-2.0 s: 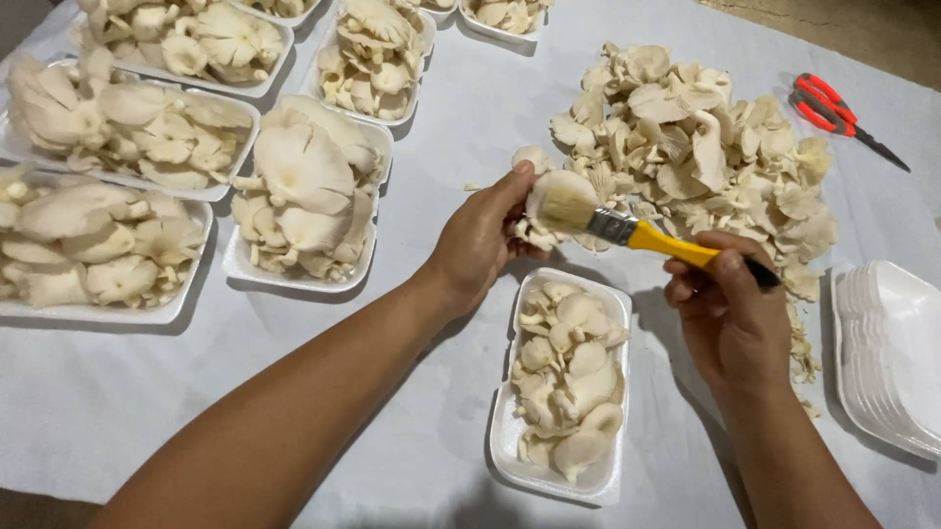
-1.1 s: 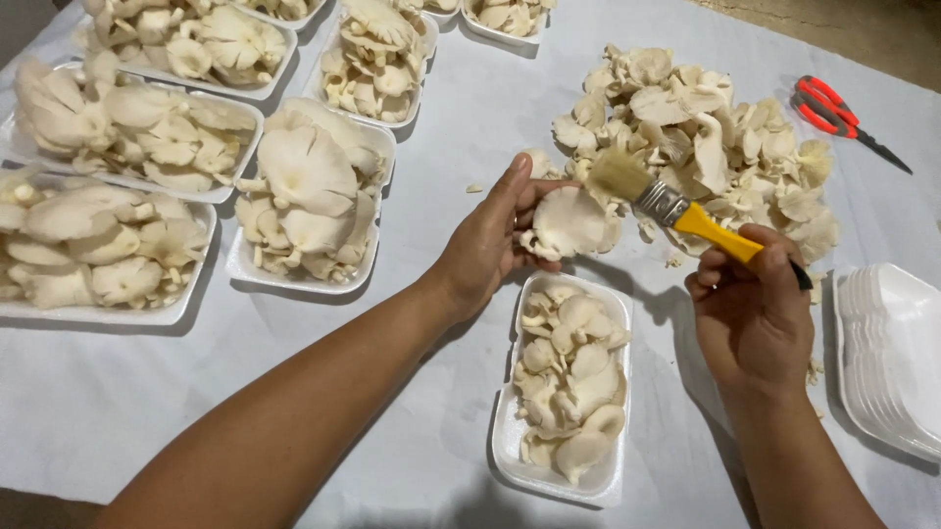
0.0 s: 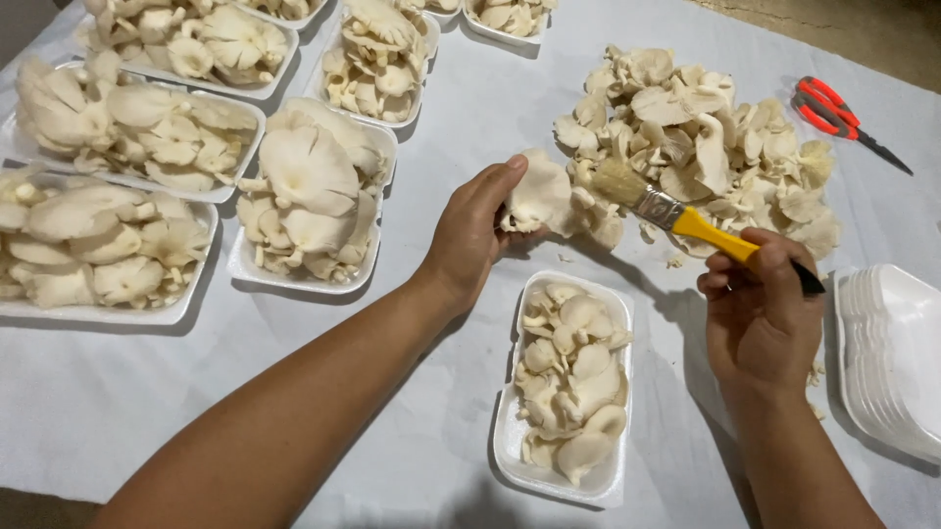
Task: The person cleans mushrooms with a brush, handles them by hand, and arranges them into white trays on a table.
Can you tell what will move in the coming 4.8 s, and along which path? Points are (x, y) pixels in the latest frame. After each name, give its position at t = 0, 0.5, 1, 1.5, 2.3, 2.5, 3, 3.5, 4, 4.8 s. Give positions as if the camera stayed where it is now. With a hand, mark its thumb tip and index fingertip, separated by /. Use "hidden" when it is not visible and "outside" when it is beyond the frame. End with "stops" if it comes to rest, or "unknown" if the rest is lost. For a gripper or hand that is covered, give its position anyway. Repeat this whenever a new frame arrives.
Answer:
yellow-handled brush: (694, 223) (695, 228) (661, 247) (707, 220) (713, 219) (713, 219) (715, 219) (716, 221) (699, 225) (648, 247)
medium oyster mushroom: (538, 198) (554, 212) (565, 239) (592, 258) (600, 319) stops
small oyster mushroom: (536, 163) (536, 163) (536, 163) (536, 163) (536, 163) (536, 163) (536, 163) (551, 193) (566, 222) (556, 215)
left hand: (520, 164)/(535, 181) (537, 170)/(566, 186) (552, 179)/(603, 209) (591, 269)/(606, 237) (544, 206)/(555, 190) (527, 217)/(536, 176) (529, 206)/(535, 158) (516, 183)/(536, 171) (554, 187)/(568, 189) (541, 175)/(576, 184)
right hand: (764, 246)/(753, 244) (768, 246)/(750, 242) (736, 258)/(717, 250) (774, 239)/(762, 237) (777, 245)/(766, 234) (778, 242)/(764, 234) (779, 245)/(767, 235) (785, 241)/(767, 235) (772, 241)/(752, 238) (713, 254)/(694, 244)

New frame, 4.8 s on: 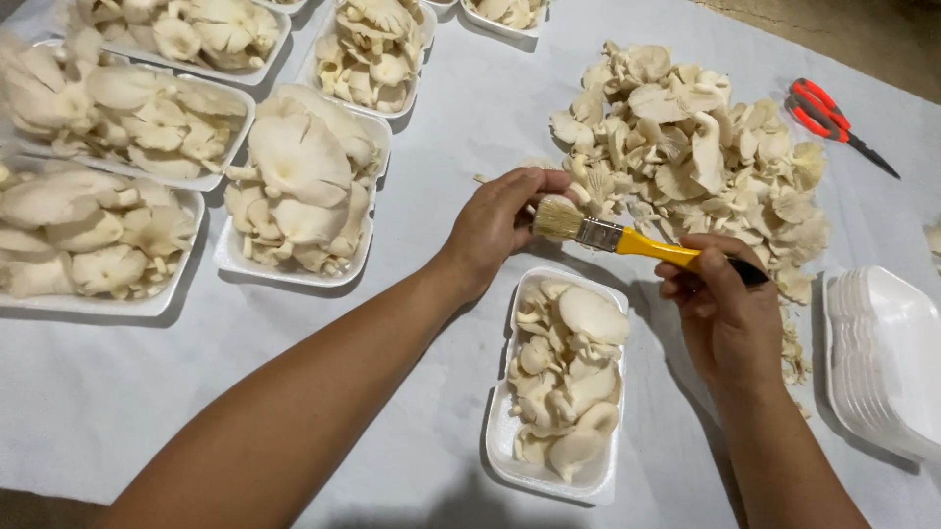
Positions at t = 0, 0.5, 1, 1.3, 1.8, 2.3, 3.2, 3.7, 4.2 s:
yellow-handled brush: (641, 244) (644, 240) (659, 236) (666, 234) (652, 244) (673, 232) (653, 242) (652, 240) (678, 225)
small oyster mushroom: (551, 210) (557, 206) (558, 211) (556, 207) (548, 200) (551, 196) (575, 205) (575, 204) (565, 203)
left hand: (536, 170)/(571, 180) (546, 177)/(576, 183) (558, 217)/(575, 177) (558, 203)/(571, 170) (531, 212)/(557, 167) (542, 220)/(560, 188) (563, 225)/(588, 186) (555, 230)/(588, 185) (561, 229)/(577, 181)
right hand: (706, 252)/(687, 242) (710, 248)/(691, 242) (731, 247)/(710, 241) (731, 241)/(713, 238) (719, 246)/(700, 244) (742, 241)/(719, 237) (721, 249)/(701, 241) (726, 251)/(703, 241) (749, 240)/(729, 236)

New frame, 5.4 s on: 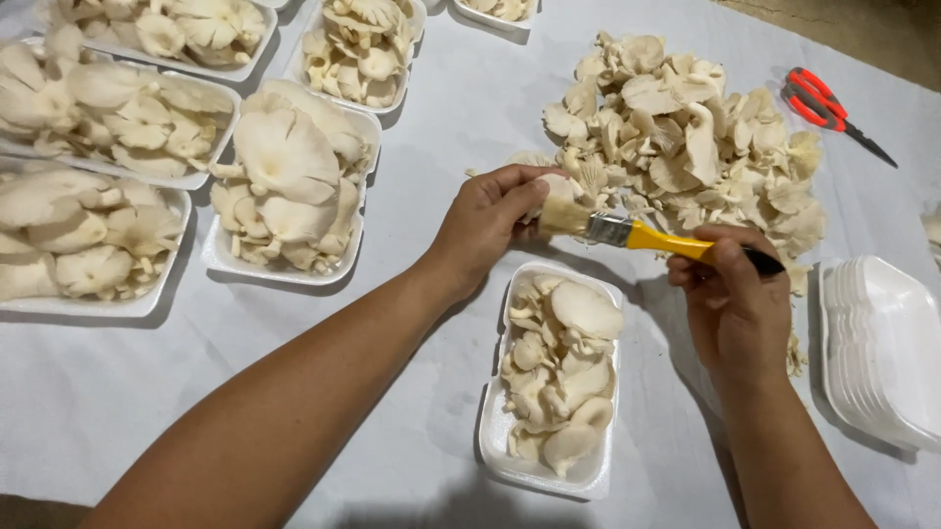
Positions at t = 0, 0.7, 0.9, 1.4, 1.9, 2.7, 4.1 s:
yellow-handled brush: (650, 240) (683, 212) (696, 209) (694, 212) (690, 213) (690, 212) (712, 207)
small oyster mushroom: (553, 195) (555, 208) (554, 216) (537, 349) (533, 366) (546, 310) (541, 365)
left hand: (546, 184)/(565, 176) (560, 202)/(574, 191) (572, 207)/(587, 214) (511, 340)/(562, 305) (516, 350)/(567, 332) (530, 303)/(575, 297) (531, 217)/(529, 162)
right hand: (720, 243)/(702, 237) (756, 228)/(734, 226) (758, 228)/(748, 227) (758, 228)/(744, 227) (754, 227)/(739, 227) (756, 228)/(740, 228) (774, 229)/(759, 223)

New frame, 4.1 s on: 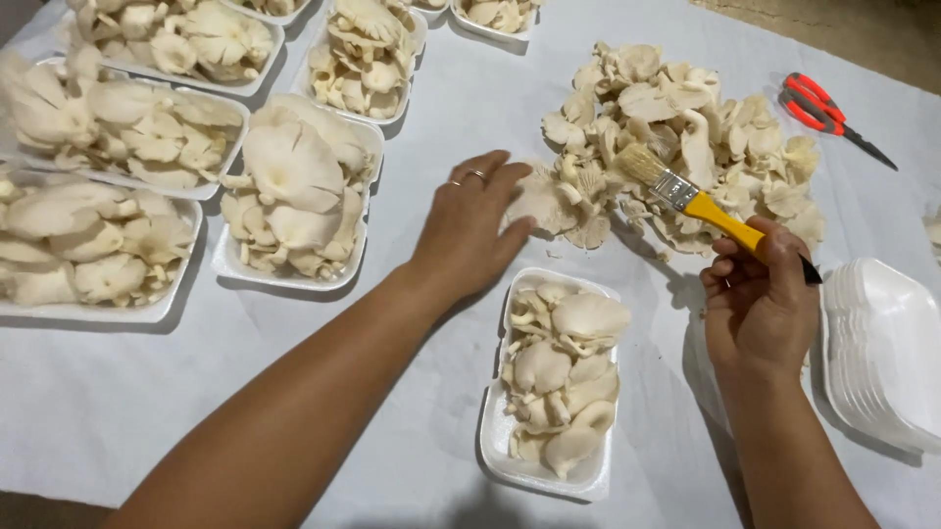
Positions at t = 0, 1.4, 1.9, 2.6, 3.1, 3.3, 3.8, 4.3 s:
yellow-handled brush: (709, 210) (633, 245) (641, 235) (663, 214) (686, 212) (683, 211) (677, 215) (689, 211)
broad yellowish oyster mushroom: (541, 200) (547, 189) (555, 193) (548, 204) (592, 281) (596, 286) (570, 396) (562, 389)
left hand: (530, 222)/(528, 168) (528, 184)/(534, 172) (537, 198)/(554, 165) (536, 209)/(546, 170) (574, 270)/(599, 234) (601, 271)/(588, 241) (579, 378)/(544, 330) (524, 220)/(562, 167)
right hand: (769, 231)/(756, 225) (705, 250)/(684, 245) (711, 243)/(691, 236) (728, 235)/(714, 225) (747, 229)/(733, 224) (745, 228)/(732, 224) (739, 231)/(726, 224) (755, 226)/(737, 225)

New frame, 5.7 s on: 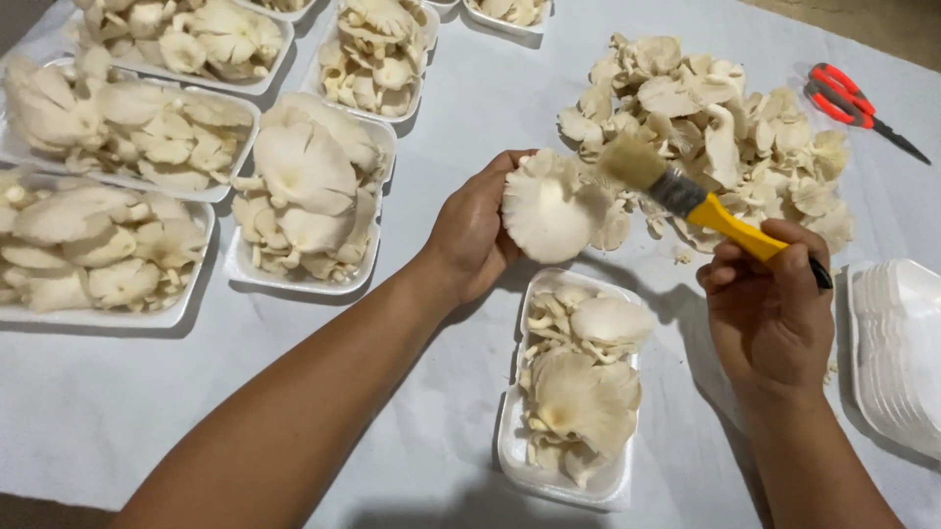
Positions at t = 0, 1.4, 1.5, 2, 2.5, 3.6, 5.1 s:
yellow-handled brush: (712, 213) (705, 204) (708, 203) (717, 215) (646, 255) (716, 215) (712, 210)
large fan-shaped oyster mushroom: (553, 206) (575, 176) (581, 178) (514, 150) (558, 180) (559, 199) (607, 366)
left hand: (518, 174)/(540, 159) (567, 257)/(573, 176) (576, 260)/(583, 177) (555, 189)/(528, 147) (556, 173)/(575, 186) (543, 156)/(582, 194) (597, 364)/(629, 371)
right hand: (792, 249)/(774, 232) (782, 239)/(762, 223) (784, 238)/(766, 222) (802, 248)/(780, 237) (722, 263)/(700, 249) (800, 247)/(778, 239) (792, 231)/(760, 223)

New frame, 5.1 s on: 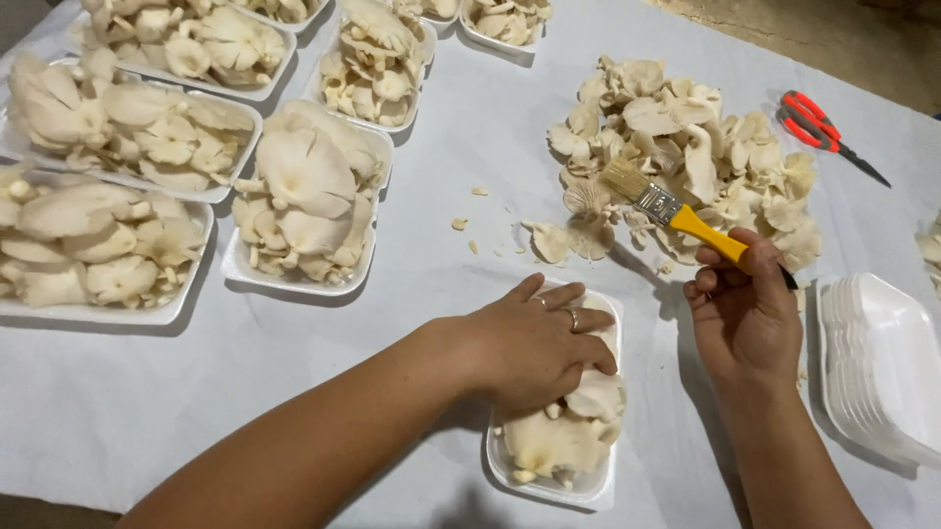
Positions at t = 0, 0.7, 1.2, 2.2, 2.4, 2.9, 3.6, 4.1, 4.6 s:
yellow-handled brush: (691, 222) (686, 226) (647, 248) (664, 228) (675, 234) (666, 231) (662, 232) (662, 234) (670, 230)
small round oyster mushroom: (548, 241) (548, 241) (570, 213) (554, 211) (546, 206) (524, 217) (535, 356) (543, 345) (538, 345)
left hand: (582, 365)/(613, 373) (533, 245)/(583, 220) (534, 220)/(571, 203) (547, 239)/(570, 191) (542, 234)/(561, 186) (524, 215)/(540, 213) (504, 346)/(484, 325) (513, 395)/(483, 345) (486, 235)/(497, 254)
right hand: (764, 242)/(735, 235) (754, 242)/(733, 238) (721, 260)/(697, 251) (736, 255)/(720, 240) (751, 254)/(730, 248) (734, 248)/(717, 242) (726, 244)/(710, 239) (726, 241)/(709, 239) (735, 241)/(720, 241)

